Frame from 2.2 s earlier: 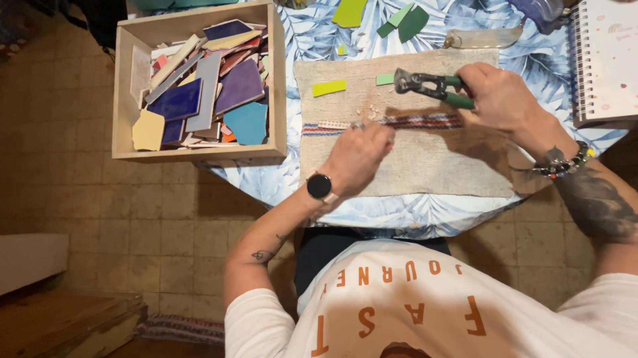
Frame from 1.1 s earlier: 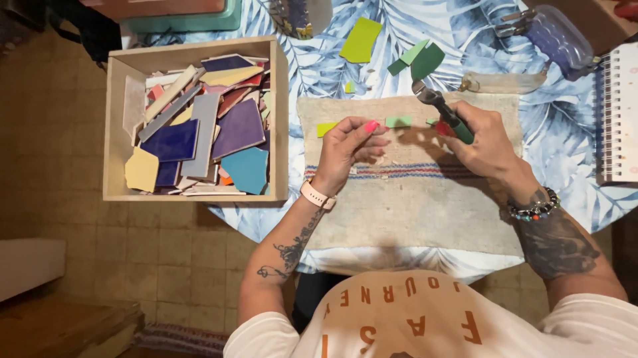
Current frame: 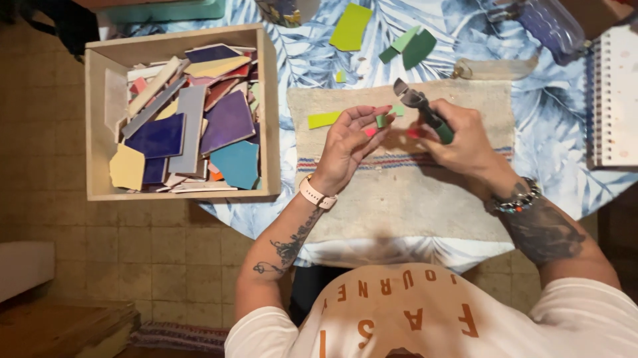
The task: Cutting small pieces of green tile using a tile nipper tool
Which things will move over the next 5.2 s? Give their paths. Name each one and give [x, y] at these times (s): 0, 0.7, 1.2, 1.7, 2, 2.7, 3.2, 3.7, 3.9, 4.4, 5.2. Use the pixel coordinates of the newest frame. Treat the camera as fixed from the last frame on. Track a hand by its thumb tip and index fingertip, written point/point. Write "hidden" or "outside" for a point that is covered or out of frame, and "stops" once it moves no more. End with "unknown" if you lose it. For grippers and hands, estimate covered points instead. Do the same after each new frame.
green-handled tile nipper: [427, 111] [409, 141] [417, 131] [412, 140] [411, 140] [410, 142] [408, 139] [410, 141] [413, 133] [417, 126] [417, 120]
small green tile piece: [381, 120] hidden hidden hidden hidden hidden hidden hidden hidden hidden [366, 136]
left hand: [375, 133]/[371, 111] [397, 156]/[400, 164] [369, 142]/[370, 159] [371, 148]/[371, 162] [374, 150]/[371, 162] [375, 152]/[372, 165] [373, 152]/[369, 165] [374, 152]/[370, 165] [376, 153]/[371, 166] [374, 146]/[365, 160] [361, 137]/[361, 131]
right hand: [414, 134]/[419, 118] [399, 157]/[410, 139] [431, 146]/[435, 129] [431, 156]/[439, 139] [432, 156]/[436, 138] [429, 153]/[441, 140] [424, 150]/[438, 139] [427, 156]/[433, 134] [434, 152]/[435, 127] [437, 145]/[438, 119] [436, 141]/[439, 111]

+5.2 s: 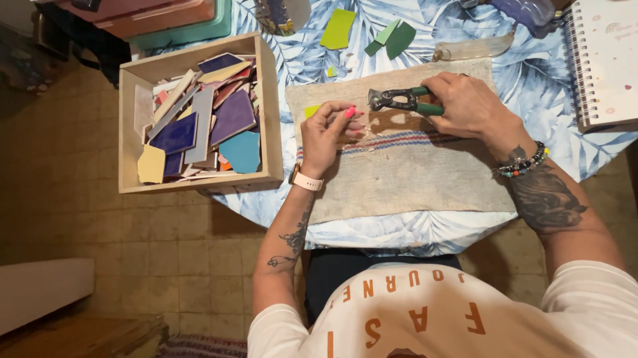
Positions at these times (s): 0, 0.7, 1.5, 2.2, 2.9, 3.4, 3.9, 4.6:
green-handled tile nipper: [407, 98] [406, 95] [389, 131] [397, 113] [395, 117] stops
left hand: [349, 109]/[350, 106] [350, 116]/[347, 102] [378, 136]/[372, 99] [365, 119]/[374, 132] [348, 114]/[347, 129] [351, 114]/[352, 128] stops
right hand: [426, 116]/[427, 88] [421, 114]/[421, 92] [390, 145]/[386, 118] [398, 131]/[399, 109] [414, 131]/[413, 112] [413, 136]/[407, 110] [415, 134]/[419, 119] [413, 130]/[419, 119]

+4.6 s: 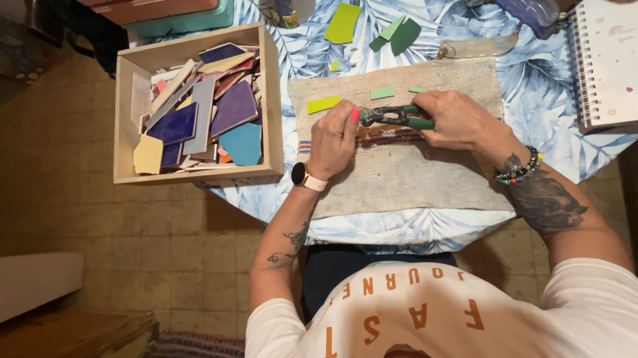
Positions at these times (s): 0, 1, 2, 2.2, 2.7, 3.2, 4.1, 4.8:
right hand: [415, 128]/[421, 117] [414, 129]/[421, 115] [415, 130]/[423, 115] [416, 126]/[425, 114] [419, 130]/[416, 107] [415, 132]/[410, 107] [418, 133]/[416, 113] [418, 133]/[421, 119]

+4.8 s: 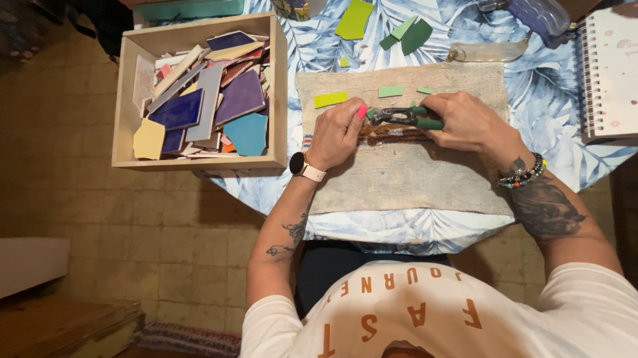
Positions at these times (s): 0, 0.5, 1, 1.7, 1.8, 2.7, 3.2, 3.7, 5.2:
right hand: [425, 133]/[429, 119] [423, 133]/[427, 115] [421, 131]/[422, 111] [423, 131]/[424, 115] [423, 131]/[424, 116] [417, 126]/[429, 112] [423, 131]/[422, 107] [422, 131]/[428, 116] [422, 126]/[419, 103]

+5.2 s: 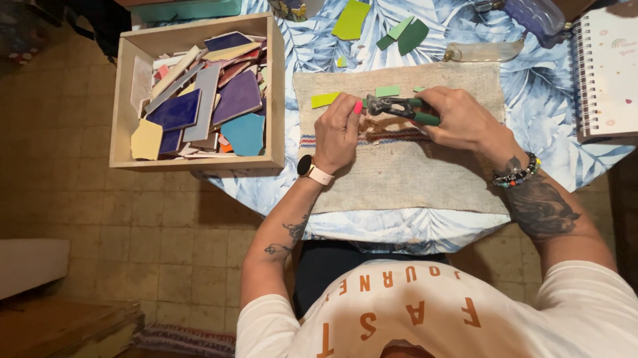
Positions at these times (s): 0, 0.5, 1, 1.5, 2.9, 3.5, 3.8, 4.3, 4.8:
right hand: [419, 126]/[416, 103] [418, 128]/[415, 100] [419, 125]/[416, 99] [418, 128]/[415, 103] [421, 131]/[424, 107] [425, 132]/[428, 116] [424, 130]/[428, 112] [424, 131]/[426, 109] [422, 126]/[431, 114]

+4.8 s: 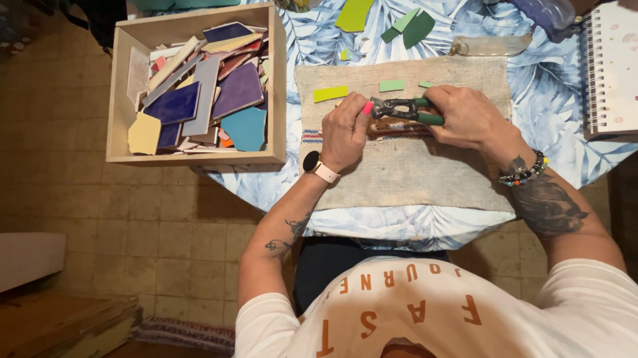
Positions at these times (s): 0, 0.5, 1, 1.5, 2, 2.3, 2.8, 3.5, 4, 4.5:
right hand: [425, 122]/[435, 109] [423, 122]/[436, 108] [427, 126]/[425, 98] [428, 127]/[421, 95] [428, 129]/[422, 97] [427, 127]/[429, 109] [422, 127]/[423, 108] [419, 125]/[425, 109] stops

